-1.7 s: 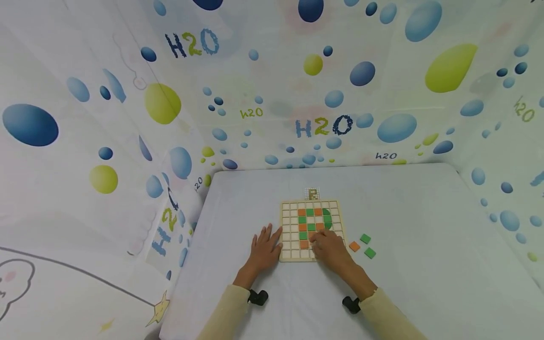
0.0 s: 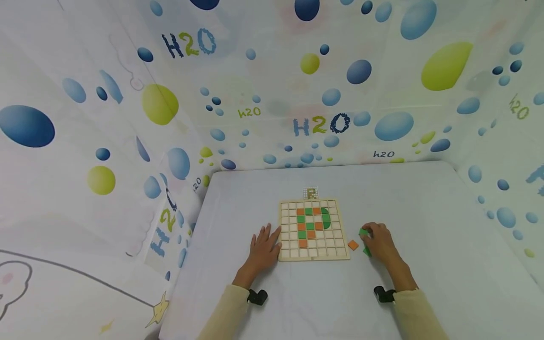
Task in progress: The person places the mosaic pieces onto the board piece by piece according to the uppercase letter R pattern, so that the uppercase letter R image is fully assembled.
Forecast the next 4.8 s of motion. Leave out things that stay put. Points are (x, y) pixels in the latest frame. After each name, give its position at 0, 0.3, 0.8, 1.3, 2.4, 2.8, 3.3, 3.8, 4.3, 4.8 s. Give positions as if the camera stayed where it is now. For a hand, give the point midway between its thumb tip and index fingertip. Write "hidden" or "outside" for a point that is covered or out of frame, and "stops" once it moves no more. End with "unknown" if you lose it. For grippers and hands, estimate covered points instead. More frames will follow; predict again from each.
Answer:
green square mosaic tile: (363, 232) (355, 231) (327, 239) (323, 242) stops
green square mosaic tile: (366, 251) (366, 251) (366, 251) (366, 251) (375, 250) (378, 249) (380, 247) (364, 235) (322, 236) (303, 250)
right hand: (356, 233) (348, 231) (318, 240) (314, 246) (348, 241) (368, 248) (372, 247) (356, 236) (312, 242) (295, 255)

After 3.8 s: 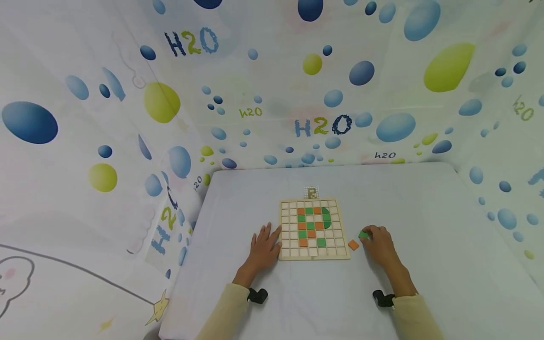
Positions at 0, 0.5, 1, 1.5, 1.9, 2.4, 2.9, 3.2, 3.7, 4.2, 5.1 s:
green square mosaic tile: (364, 235) (323, 236) (303, 250) stops
orange square mosaic tile: (354, 245) (354, 245) (354, 245) (354, 245) (354, 245) (354, 245) (354, 245) (354, 245) (359, 243) (360, 239) (332, 250)
right hand: (356, 236) (312, 242) (295, 254) stops

